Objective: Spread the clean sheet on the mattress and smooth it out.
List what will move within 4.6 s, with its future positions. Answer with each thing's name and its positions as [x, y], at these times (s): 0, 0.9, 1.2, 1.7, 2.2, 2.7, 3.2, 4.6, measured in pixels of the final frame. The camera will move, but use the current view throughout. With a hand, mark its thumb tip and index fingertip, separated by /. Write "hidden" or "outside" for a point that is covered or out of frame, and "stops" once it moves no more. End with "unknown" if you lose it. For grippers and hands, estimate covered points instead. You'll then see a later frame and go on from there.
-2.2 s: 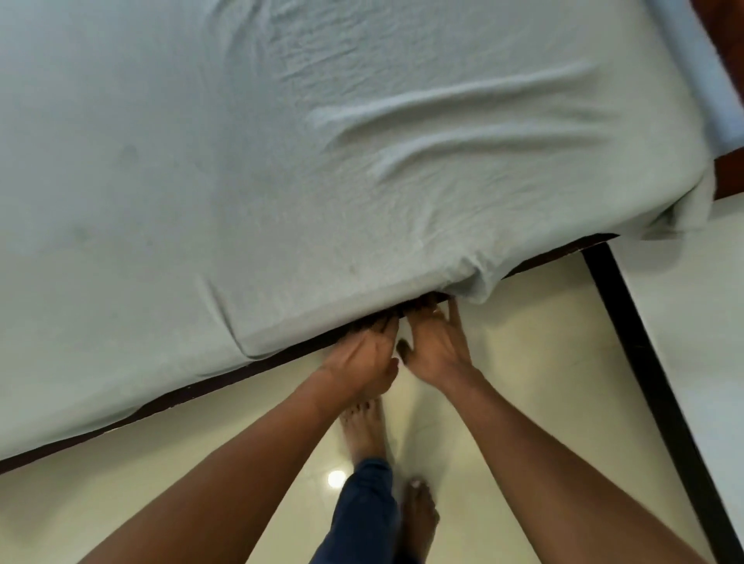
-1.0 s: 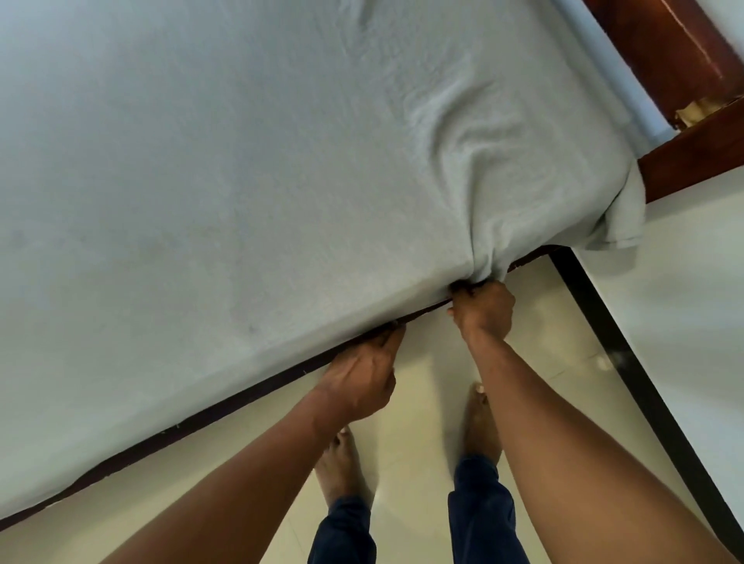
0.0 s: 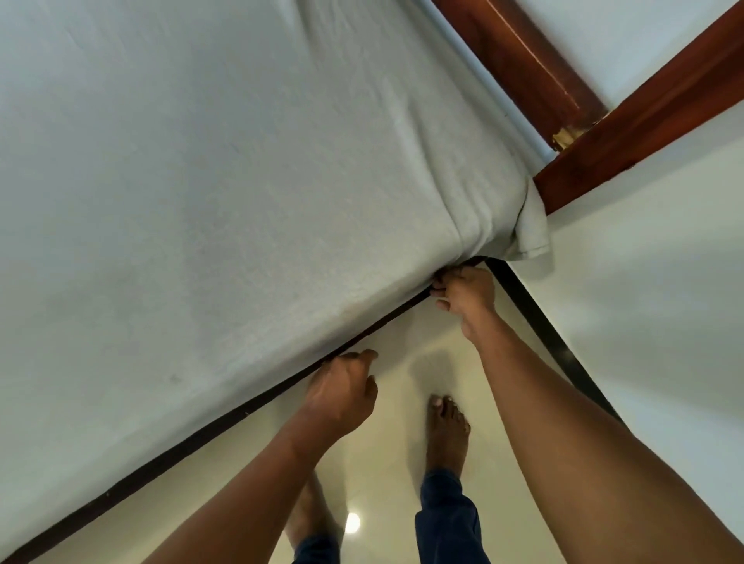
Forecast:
light grey bed sheet: [227, 209] [257, 216] [232, 240] [225, 267] [202, 283] [207, 288] [197, 288] [178, 286]
left hand: [373, 371]/[375, 345] [416, 356]/[423, 345] [371, 383]/[380, 378] [263, 403]/[262, 392] [278, 388]/[270, 385] [280, 407]/[281, 404] [285, 398]/[281, 404] [261, 447]/[254, 422]
right hand: [443, 278]/[439, 280] [511, 228]/[508, 234] [513, 235]/[510, 220] [329, 353]/[327, 351] [328, 373]/[330, 370] [323, 370]/[337, 374] [295, 433]/[281, 393] [322, 389]/[330, 344]

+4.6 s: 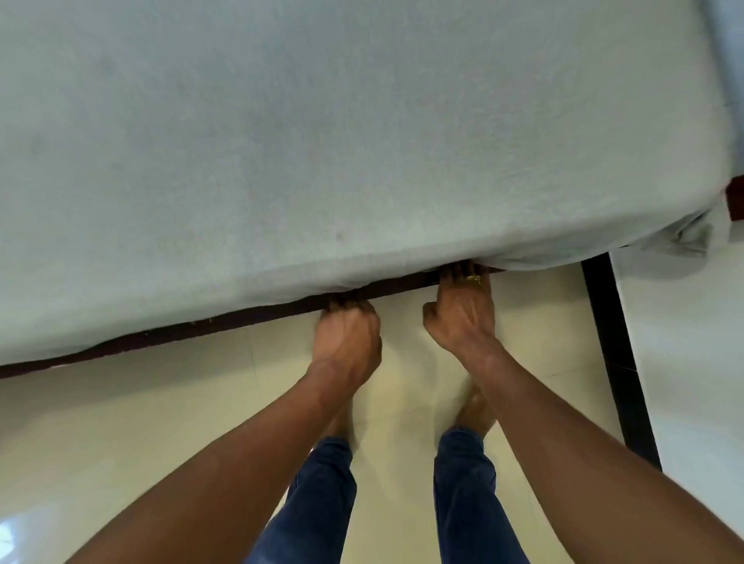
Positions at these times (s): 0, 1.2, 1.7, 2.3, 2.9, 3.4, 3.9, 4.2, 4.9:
light grey bed sheet: [343, 151] [461, 123] [496, 121] [538, 101] [510, 104] [506, 128] [522, 114] [518, 123] [519, 126]
left hand: [367, 330]/[361, 307] [555, 273]/[561, 237] [591, 275]/[596, 241] [633, 268]/[629, 226] [630, 264]/[626, 220] [603, 234]/[604, 221] [619, 244]/[616, 228] [595, 259]/[607, 249] [613, 259]/[634, 259]
right hand: [430, 303]/[448, 267] [558, 290]/[575, 238] [608, 266]/[609, 235] [697, 244]/[716, 209] [648, 244]/[651, 251] [652, 238]/[669, 235] [703, 203]/[661, 184] [696, 191]/[661, 179] [673, 225]/[663, 220]

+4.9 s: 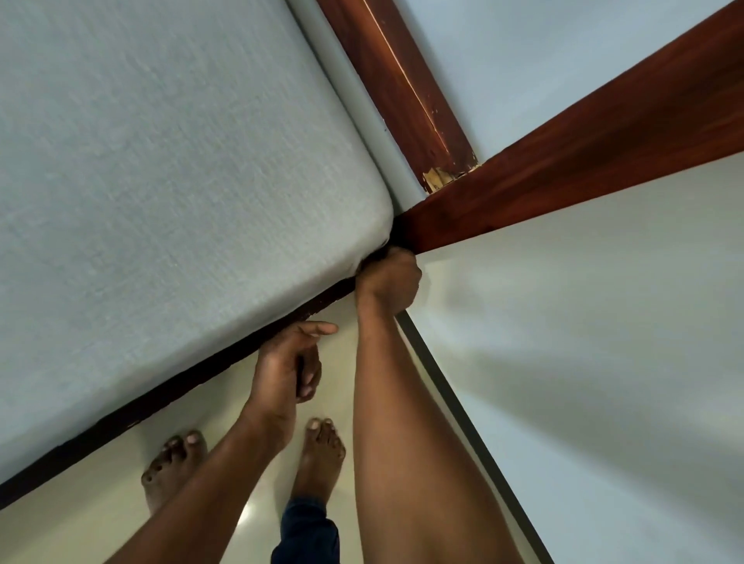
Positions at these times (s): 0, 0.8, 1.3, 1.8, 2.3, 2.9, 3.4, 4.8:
light grey bed sheet: [163, 198] [134, 202] [157, 202] [166, 202] [137, 207] [120, 188] [175, 130] [131, 142]
left hand: [309, 342]/[333, 332] [317, 339]/[327, 282] [315, 345]/[333, 289] [332, 340]/[342, 286] [318, 340]/[330, 289] [313, 342]/[338, 288] [355, 306]/[347, 299] [320, 325]/[342, 320]
right hand: [384, 262]/[378, 256] [390, 243]/[369, 233] [391, 237]/[359, 232] [389, 254]/[381, 244] [402, 197]/[352, 216] [376, 296]/[379, 276] [362, 274]/[362, 272] [390, 214]/[368, 218]

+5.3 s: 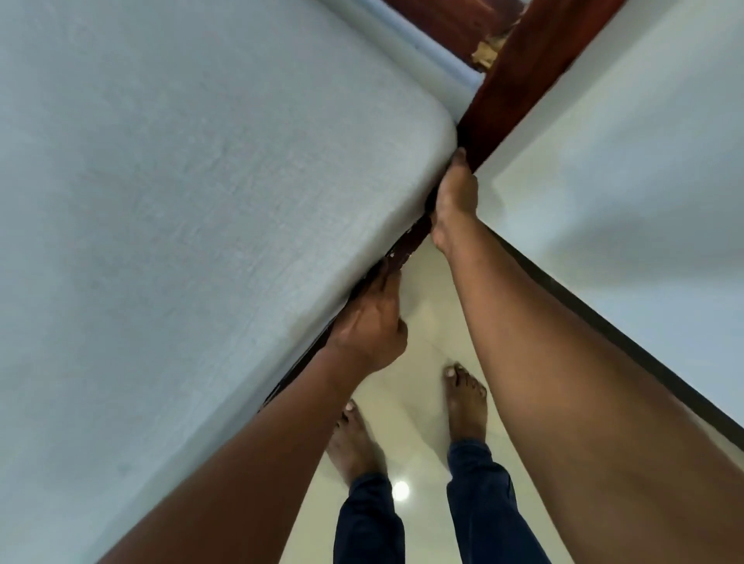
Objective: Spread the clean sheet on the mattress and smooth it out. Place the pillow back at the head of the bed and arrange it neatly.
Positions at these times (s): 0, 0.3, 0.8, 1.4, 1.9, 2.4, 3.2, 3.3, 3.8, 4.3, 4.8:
light grey bed sheet: [192, 221] [174, 244] [157, 294] [139, 320] [89, 395] [89, 407] outside stops
left hand: [392, 314]/[397, 257] [366, 364]/[363, 311] [290, 506]/[295, 471] outside outside outside outside unknown
right hand: [459, 148]/[440, 163] [426, 216]/[408, 215] [280, 404]/[265, 386] [224, 554]/[177, 505] outside outside outside unknown

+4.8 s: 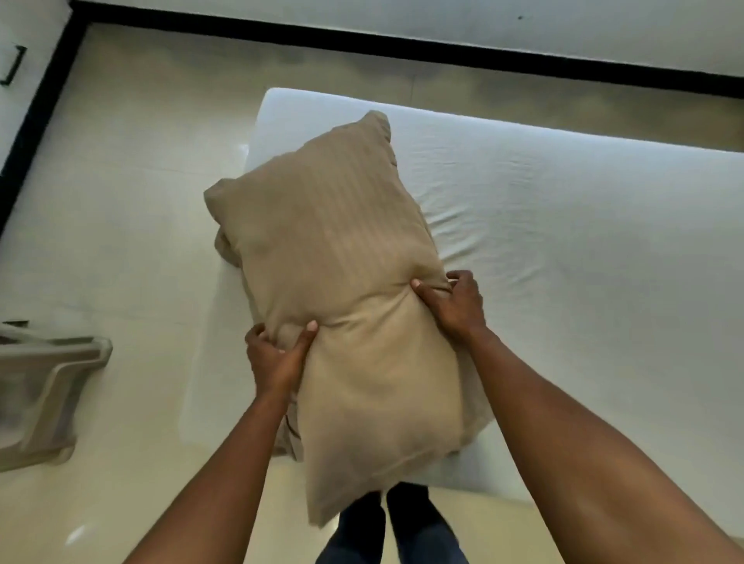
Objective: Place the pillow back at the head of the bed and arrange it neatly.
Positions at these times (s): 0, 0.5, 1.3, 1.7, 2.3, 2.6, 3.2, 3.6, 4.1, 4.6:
light grey bed sheet: [546, 297] [546, 297] [546, 297] [347, 297] [375, 302] [374, 298] [410, 306] [415, 329] [416, 348] [389, 323]
stack of two beige pillows: [349, 302] [363, 284] [566, 233] [549, 266] stops
left hand: [314, 324]/[267, 327] [343, 294]/[339, 292] [496, 287]/[483, 268] [314, 306]/[313, 282] [255, 336]/[253, 307] [251, 345]/[261, 313] [279, 342]/[305, 329] [282, 225]/[302, 209] [309, 196]/[331, 186] [345, 143]/[359, 125]
right hand: [412, 282]/[448, 281] [456, 270]/[448, 269] [518, 236]/[543, 202] [406, 294]/[427, 272] [273, 408]/[283, 375] [335, 402]/[365, 388] [331, 385]/[360, 381] [265, 260]/[285, 242] [323, 234]/[345, 225] [333, 177]/[352, 160]

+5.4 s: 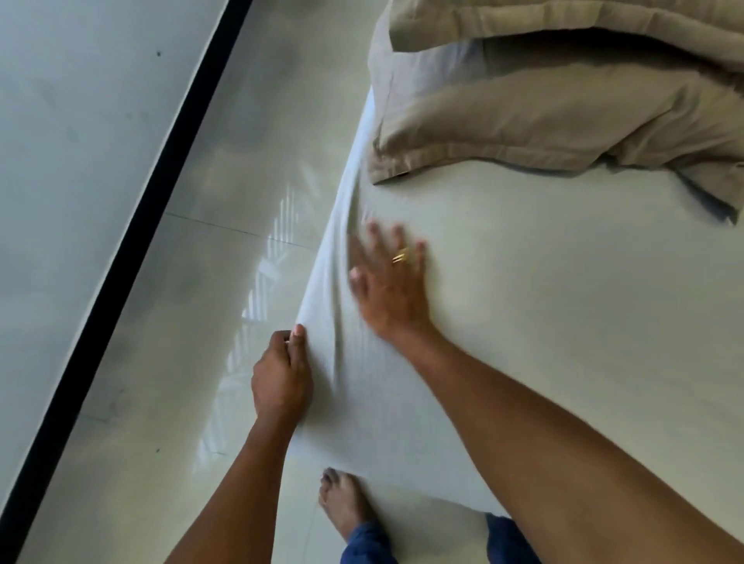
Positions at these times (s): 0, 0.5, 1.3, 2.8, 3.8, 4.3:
light grey bed sheet: [535, 308] [509, 330] [547, 336] [714, 364] [732, 287] outside
left hand: [294, 328]/[300, 343] [289, 323]/[291, 335] [270, 374]/[295, 420] outside [713, 242]/[686, 207] outside
right hand: [361, 270]/[359, 237] [317, 382]/[311, 339] [300, 423]/[291, 401] outside outside/[741, 225] outside

